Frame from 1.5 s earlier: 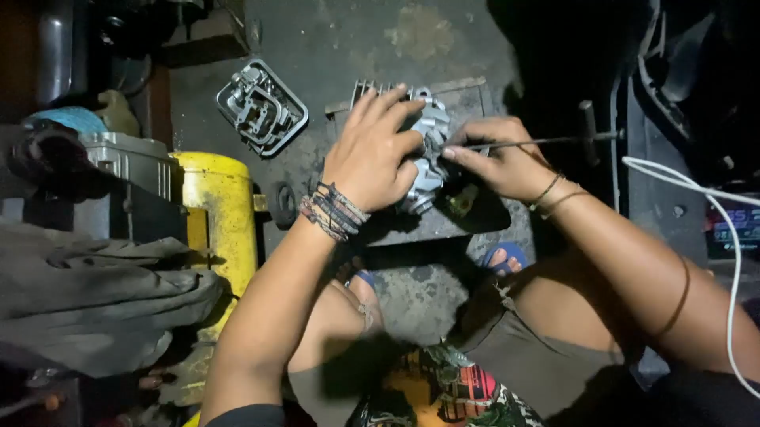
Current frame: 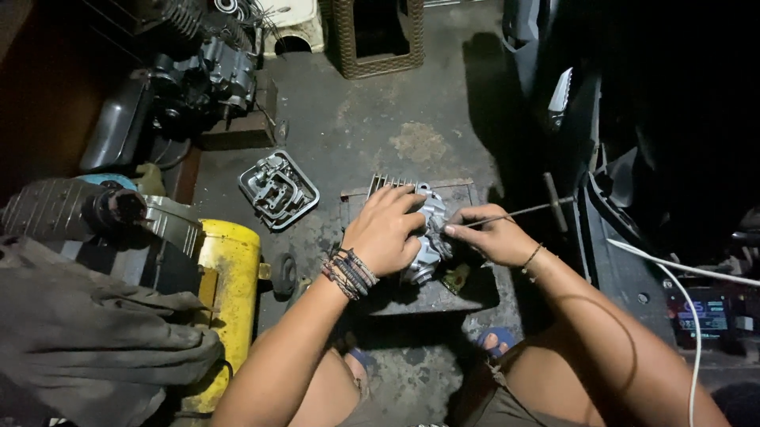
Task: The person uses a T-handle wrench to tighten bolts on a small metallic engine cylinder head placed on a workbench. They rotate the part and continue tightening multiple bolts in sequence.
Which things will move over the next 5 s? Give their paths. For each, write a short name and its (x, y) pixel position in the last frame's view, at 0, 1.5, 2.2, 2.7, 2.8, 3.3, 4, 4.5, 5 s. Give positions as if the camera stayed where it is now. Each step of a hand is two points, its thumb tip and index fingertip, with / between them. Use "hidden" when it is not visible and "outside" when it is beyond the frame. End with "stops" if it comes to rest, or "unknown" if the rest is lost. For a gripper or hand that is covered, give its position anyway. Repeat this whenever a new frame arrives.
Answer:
T-handle wrench: (522, 211) (515, 223) (515, 222) (512, 235) (521, 220) (523, 231) (525, 216) (516, 215) (518, 221)
left hand: (412, 237)/(420, 228) (409, 218)/(409, 192) (408, 219)/(409, 193) (409, 219)/(409, 193) (408, 218)/(408, 193) (430, 232)/(423, 224) (423, 228)/(422, 220) (414, 221)/(418, 212) (402, 225)/(408, 183)

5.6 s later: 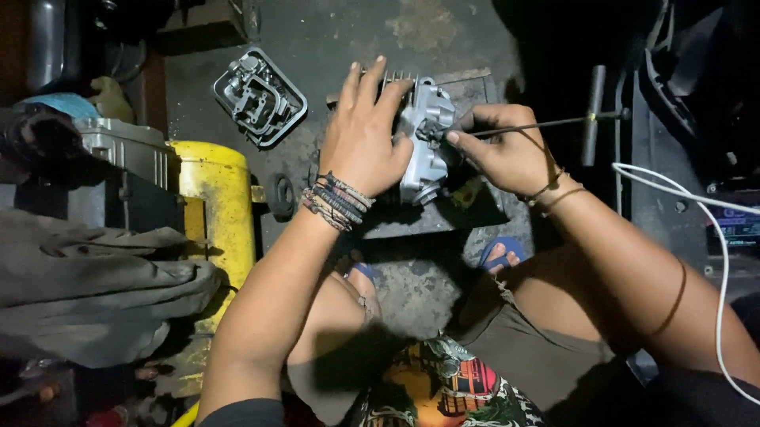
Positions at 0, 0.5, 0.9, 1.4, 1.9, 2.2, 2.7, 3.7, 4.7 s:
T-handle wrench: (544, 125) (535, 139) (553, 106) (549, 114) (570, 97) (565, 100) (553, 115) (560, 121) (543, 131)
left hand: (399, 136)/(407, 83) (398, 133)/(405, 85) (399, 131)/(406, 85) (400, 128)/(406, 91) (402, 128)/(408, 86) (429, 151)/(448, 120) (423, 146)/(433, 141) (414, 141)/(421, 136) (407, 144)/(429, 100)
right hand: (448, 133)/(456, 139) (444, 143)/(453, 147) (452, 134)/(456, 139) (450, 131)/(460, 137) (475, 127)/(482, 131) (466, 131)/(472, 136) (454, 134)/(461, 139) (459, 138)/(463, 141) (449, 142)/(451, 141)

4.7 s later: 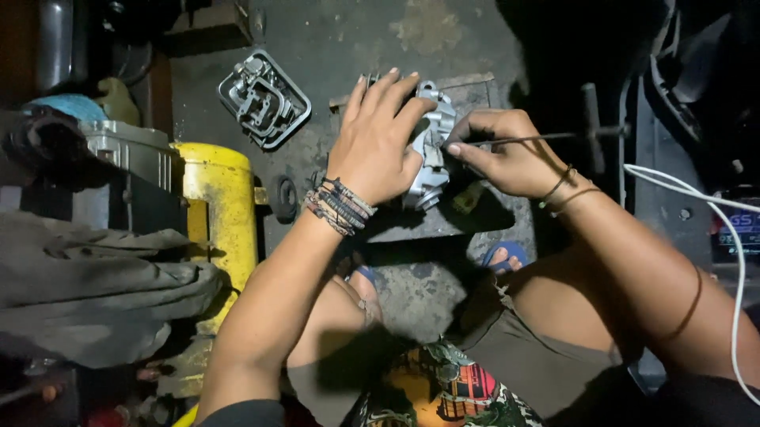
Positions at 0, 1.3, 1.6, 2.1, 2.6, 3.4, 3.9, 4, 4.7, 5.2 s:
T-handle wrench: (544, 138) (530, 144) (518, 150) (516, 143) (546, 136) (593, 129) (540, 145) (542, 137) (543, 120) (527, 160)
left hand: (408, 149)/(429, 106) (408, 153)/(421, 122) (412, 153)/(419, 109) (413, 154)/(406, 94) stops
right hand: (449, 148)/(452, 147) (446, 148)/(447, 147) (440, 149)/(438, 146) (441, 145)/(440, 138) (454, 140)/(454, 133) (503, 101)/(510, 85) (452, 145)/(451, 137) (452, 145)/(449, 136) (449, 140)/(447, 130) (439, 150)/(438, 146)

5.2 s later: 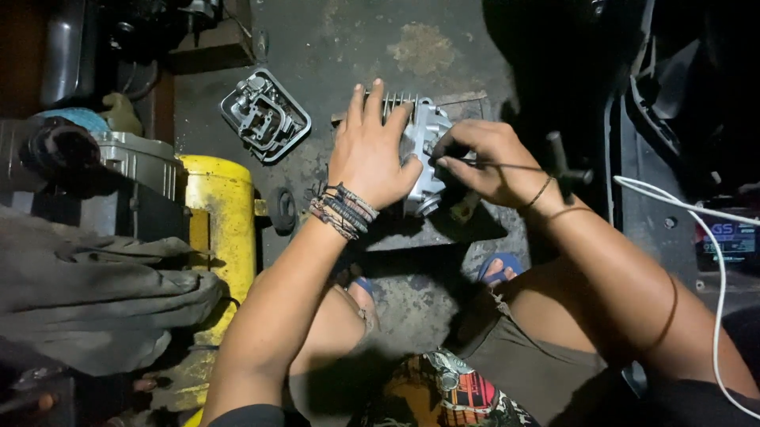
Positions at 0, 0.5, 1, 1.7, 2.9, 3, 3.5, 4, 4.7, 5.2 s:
T-handle wrench: (520, 167) (557, 132) (532, 145) (531, 137) (542, 119) (542, 124) (544, 140) (547, 132) (529, 153) (527, 133)
right hand: (438, 158)/(437, 154) (459, 146)/(464, 139) (445, 149)/(450, 144) (441, 149)/(448, 145) (451, 147)/(447, 136) (452, 150)/(446, 134) (448, 150)/(452, 151) (451, 148)/(453, 149) (441, 152)/(446, 156) (440, 150)/(442, 150)

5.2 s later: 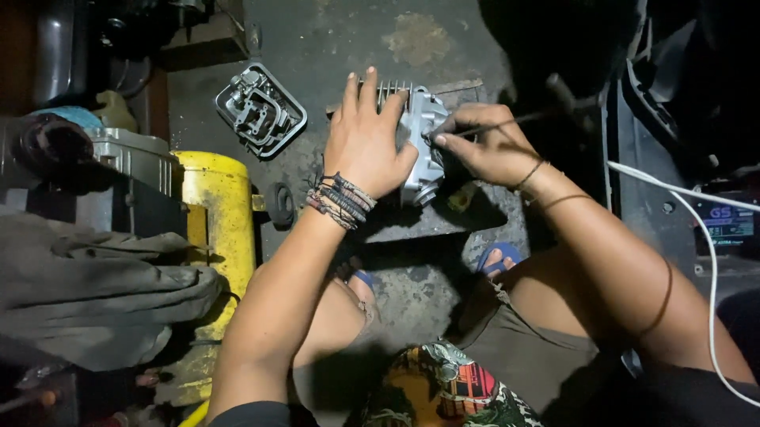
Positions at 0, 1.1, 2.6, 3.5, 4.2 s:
T-handle wrench: (522, 119) (542, 127) (546, 113) (546, 96) (557, 88)
left hand: (407, 144)/(401, 92) (409, 143)/(402, 91) (410, 143)/(402, 93) (408, 142)/(401, 91) (415, 141)/(419, 91)
right hand: (435, 138)/(438, 138) (453, 122)/(454, 124) (454, 139)/(450, 134) (463, 144)/(461, 135) (467, 142)/(465, 138)

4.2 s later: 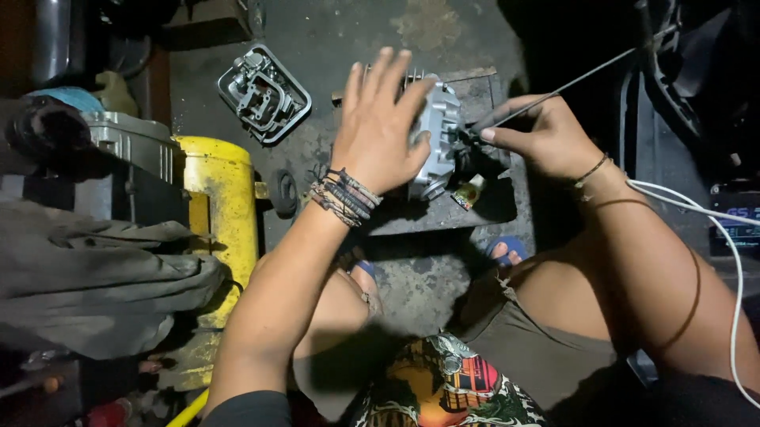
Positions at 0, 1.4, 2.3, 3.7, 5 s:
T-handle wrench: (579, 79) (562, 101) (539, 107) (531, 133) (558, 135)
left hand: (426, 133)/(432, 80) (442, 134)/(439, 123) (434, 128)/(430, 118) (456, 120)/(443, 96) (393, 129)/(415, 90)
right hand: (481, 135)/(479, 130) (460, 127)/(458, 121) (484, 118)/(470, 98) (472, 121)/(457, 108) (458, 143)/(465, 138)

